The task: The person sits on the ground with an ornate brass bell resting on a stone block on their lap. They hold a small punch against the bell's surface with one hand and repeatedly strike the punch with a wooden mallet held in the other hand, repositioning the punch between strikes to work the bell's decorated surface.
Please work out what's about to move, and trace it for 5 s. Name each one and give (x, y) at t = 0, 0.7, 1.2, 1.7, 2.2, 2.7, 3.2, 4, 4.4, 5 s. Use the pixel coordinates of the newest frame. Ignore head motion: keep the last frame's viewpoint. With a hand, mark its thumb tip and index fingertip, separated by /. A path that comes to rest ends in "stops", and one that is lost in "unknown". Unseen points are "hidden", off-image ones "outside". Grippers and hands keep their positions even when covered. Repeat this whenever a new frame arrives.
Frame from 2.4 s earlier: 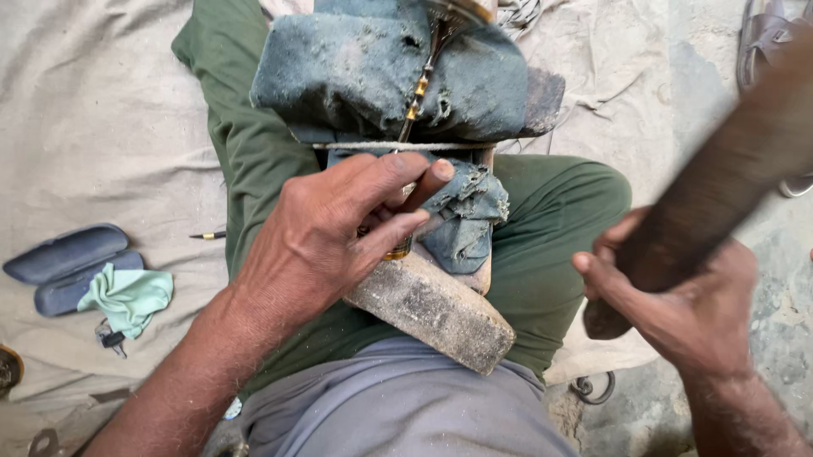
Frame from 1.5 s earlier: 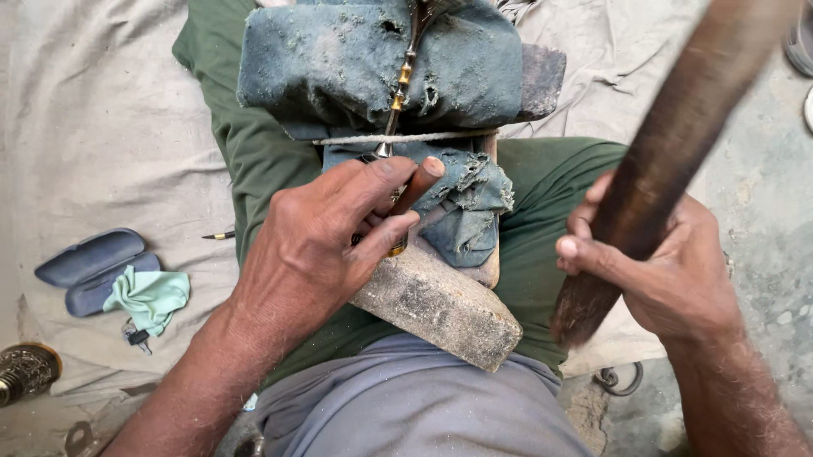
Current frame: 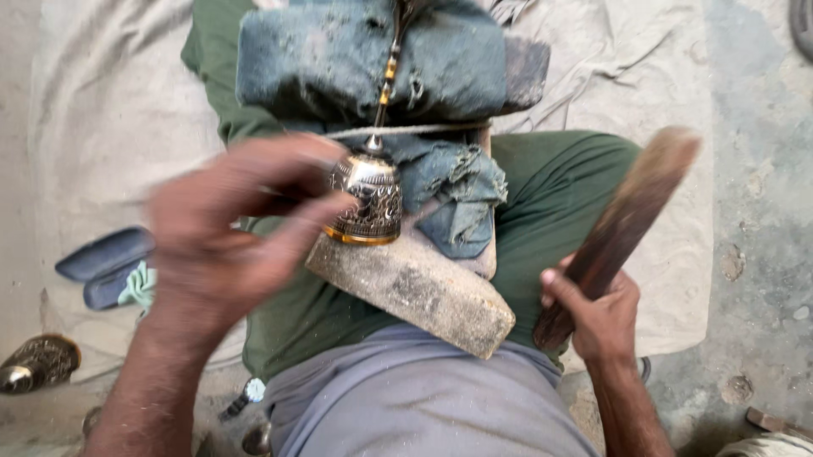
wooden mallet stick: (617, 236) (571, 255) (565, 221) (546, 199) (530, 219) (516, 234) (514, 249) (619, 237) (571, 230) (635, 228)
small brown-handled punch: hidden (274, 209) (261, 194) (248, 181) (236, 167) (314, 183) (296, 208) (406, 204) (426, 215) (435, 214)
left hand: (341, 202)/(330, 159) (301, 222)/(273, 205) unknown
right hand: (542, 278)/(557, 266) (534, 265)/(553, 259) (537, 253)/(551, 245) (540, 214)/(550, 211) (527, 216)/(511, 222) (502, 232)/(492, 226) (499, 260)/(496, 245) (562, 302)/(581, 275) (584, 268)/(601, 236) (599, 255)/(612, 234)

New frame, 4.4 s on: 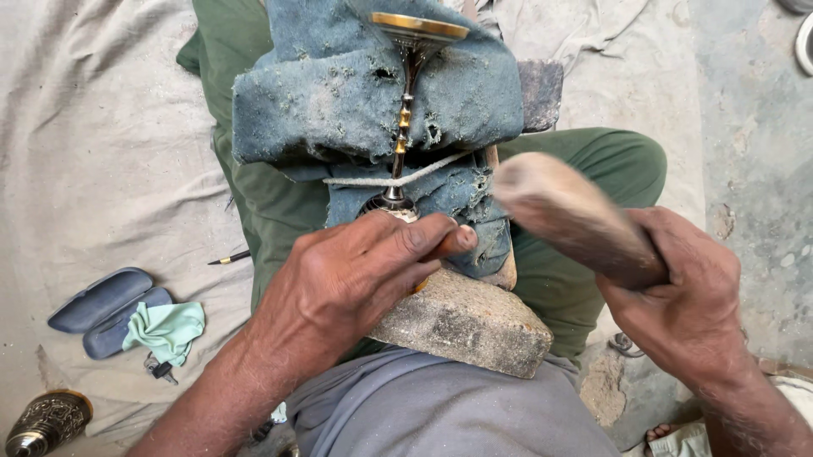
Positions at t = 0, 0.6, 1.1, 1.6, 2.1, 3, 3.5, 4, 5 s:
wooden mallet stick: (587, 226) (655, 222) (599, 231) (685, 237) (676, 253) (588, 265) (607, 263) (698, 259) (527, 215)
small brown-handled punch: (451, 244) (458, 239) (464, 242) (468, 248) (465, 253) (460, 262) (462, 265) (448, 244) (354, 219)
left hand: (436, 276)/(459, 223) (433, 273)/(455, 214) (437, 280)/(466, 228) (437, 287)/(490, 231) (438, 288)/(491, 236) (438, 290)/(485, 242) (434, 292)/(485, 252) (430, 276)/(460, 227) (366, 255)/(368, 203)
right hand: (603, 264)/(619, 231) (620, 252)/(632, 229) (618, 257)/(633, 234) (611, 260)/(629, 237) (611, 260)/(624, 242) (605, 264)/(619, 247) (614, 273)/(635, 247) (598, 274)/(619, 249) (535, 254)/(531, 223)

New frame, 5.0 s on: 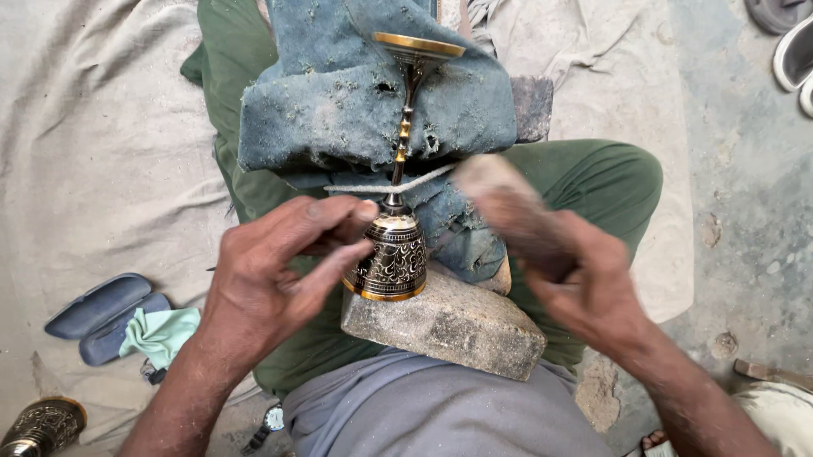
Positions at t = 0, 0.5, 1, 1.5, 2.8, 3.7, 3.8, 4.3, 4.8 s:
wooden mallet stick: (521, 222) (456, 190) (565, 236) (610, 221) (647, 263) (642, 283) (582, 279) (653, 296) (716, 313)
small brown-handled punch: (356, 223) (373, 248) (457, 228) (457, 229) (470, 243) (471, 255) (471, 256) stops
left hand: (367, 258)/(370, 208) (377, 278)/(377, 232) (438, 261)/(471, 206) (439, 260)/(467, 210) (439, 278)/(490, 229) (444, 283)/(493, 246) (441, 282)/(488, 243) (437, 278)/(480, 250) (436, 278)/(486, 258)
right hand: (528, 260)/(524, 229) (467, 267)/(461, 223) (547, 296)/(576, 271) (563, 279)/(582, 251) (567, 293)/(583, 280) (570, 296)/(594, 285) (570, 299)/(592, 290) (571, 302)/(596, 287) (579, 303)/(600, 297)

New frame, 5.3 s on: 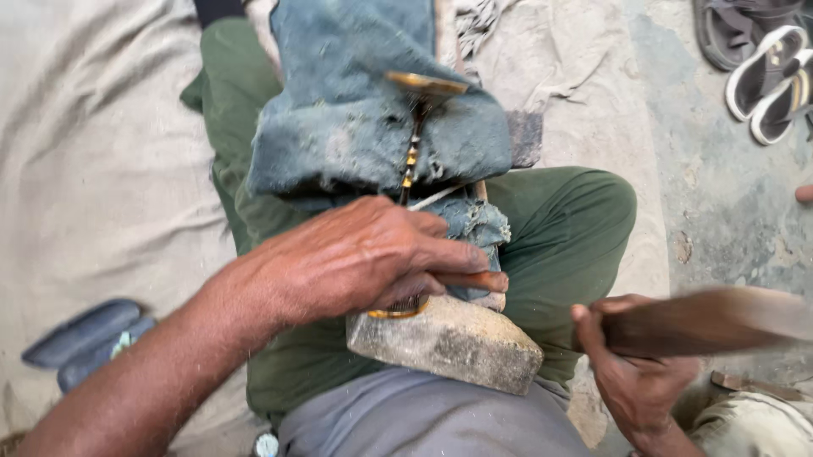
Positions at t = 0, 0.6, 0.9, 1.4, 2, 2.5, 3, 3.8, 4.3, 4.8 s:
wooden mallet stick: (696, 324) (698, 340) (701, 339) (599, 264) (688, 136) (612, 199) (468, 164) (436, 180) (369, 158) (381, 123)
small brown-handled punch: (471, 279) (470, 281) (472, 280) (458, 261) (401, 233) (391, 205) (346, 249) (348, 242) (346, 237) (345, 235)
left hand: (439, 294)/(489, 275) (442, 295)/(490, 270) (444, 293)/(491, 270) (433, 290)/(475, 252) (410, 271)/(400, 209) (400, 248)/(387, 185) (384, 246)/(344, 236) (384, 244)/(345, 232) (381, 242)/(339, 216) (379, 241)/(337, 211)
right hand: (572, 315)/(592, 299) (577, 316)/(603, 305) (571, 312)/(599, 302) (549, 304)/(567, 296) (601, 247)/(622, 188) (562, 267)/(576, 215) (602, 186)/(582, 105) (592, 170)/(510, 88) (564, 158)/(512, 74) (602, 162)/(554, 92)

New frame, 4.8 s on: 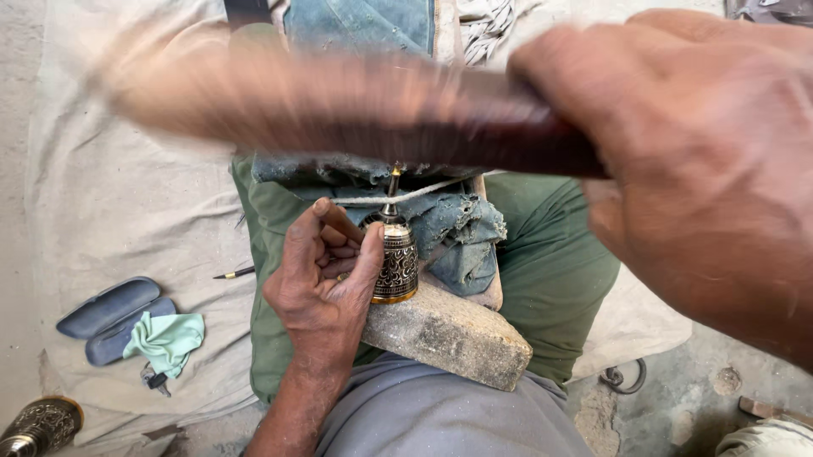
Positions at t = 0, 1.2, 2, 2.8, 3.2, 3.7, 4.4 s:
wooden mallet stick: (368, 112) (457, 164) (642, 101) (593, 242) (527, 253) (669, 204) (526, 226)
small brown-handled punch: (342, 222) (349, 228) (374, 211) (454, 242) (452, 240) (438, 233) (431, 235)
left hand: (375, 230)/(335, 199) (379, 233)/(348, 204) (403, 233)/(384, 187) (431, 274)/(476, 232) (429, 272)/(466, 228) (424, 269)/(444, 217) (417, 270)/(445, 220)
right hand: (583, 154)/(533, 83) (606, 153)/(576, 120) (599, 179)/(623, 116) (556, 283)/(561, 262) (548, 289)/(552, 263) (568, 266)/(576, 242) (563, 256)/(565, 228)

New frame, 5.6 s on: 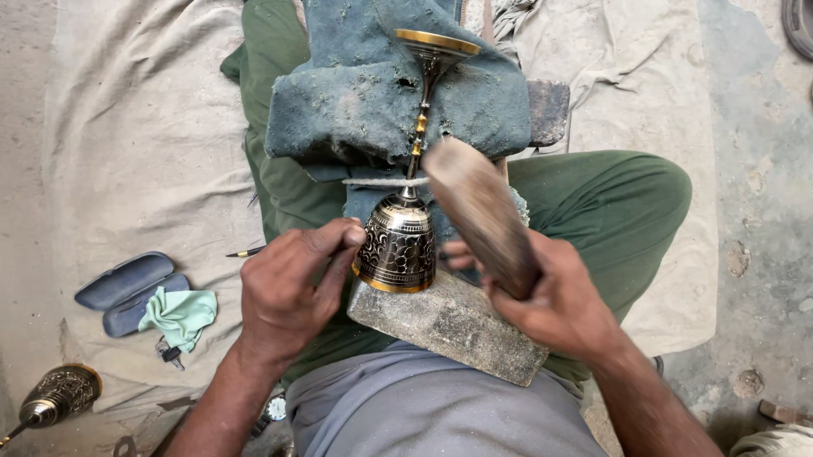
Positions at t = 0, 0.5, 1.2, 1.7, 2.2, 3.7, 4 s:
wooden mallet stick: (483, 218) (602, 195) (483, 156) (443, 147) (500, 197) (480, 130) (470, 201)
small brown-handled punch: (348, 245) (374, 231) (361, 226) (374, 228) (385, 237) (404, 224) (404, 236)
left hand: (358, 246)/(354, 222) (390, 259)/(377, 215) (398, 243)/(347, 204) (406, 247)/(365, 209) (409, 251)/(373, 207) (414, 253)/(393, 209) (416, 256)/(397, 204)
right hand: (490, 286)/(468, 240) (567, 282)/(585, 228) (625, 204)/(570, 87) (577, 193)/(541, 92) (608, 204)/(565, 112) (582, 223)/(557, 127) (565, 232)/(539, 137)

